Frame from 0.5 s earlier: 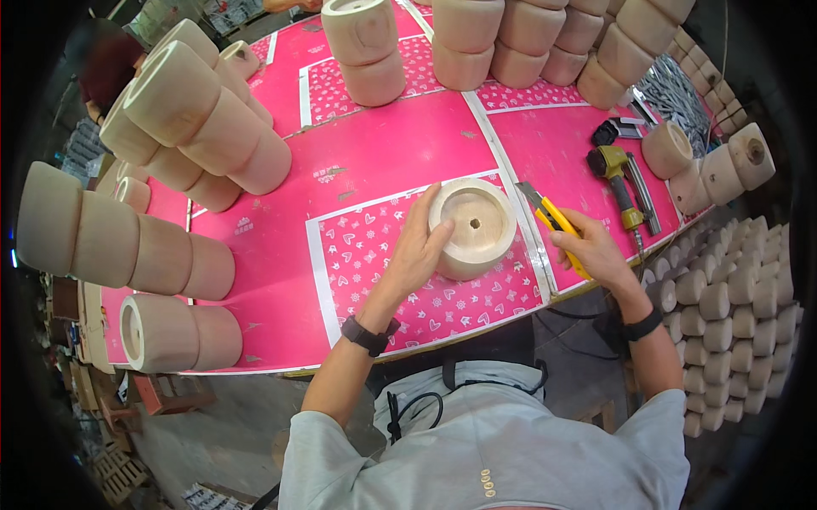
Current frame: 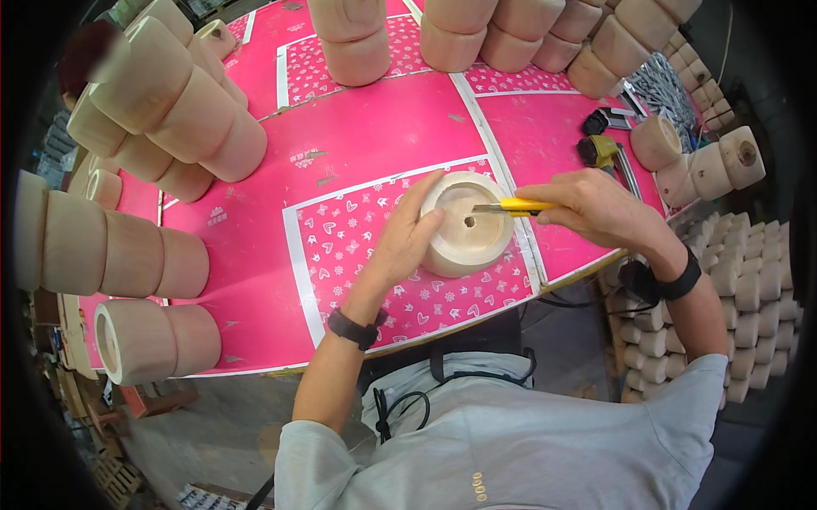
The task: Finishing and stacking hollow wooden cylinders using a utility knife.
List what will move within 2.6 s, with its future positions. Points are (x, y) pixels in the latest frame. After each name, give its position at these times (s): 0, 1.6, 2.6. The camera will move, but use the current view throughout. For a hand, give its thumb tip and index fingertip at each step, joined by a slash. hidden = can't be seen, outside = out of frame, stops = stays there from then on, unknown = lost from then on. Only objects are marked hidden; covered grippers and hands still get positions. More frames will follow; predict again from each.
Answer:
yellow utility knife: (526, 205) (522, 262) (507, 299)
hollow wooden cylinder: (466, 223) (460, 235) (465, 250)
left hand: (438, 212)/(435, 171) (430, 223)/(430, 191) (430, 241)/(435, 208)
right hand: (545, 220)/(523, 190) (516, 253)/(504, 242) (495, 281)/(488, 249)

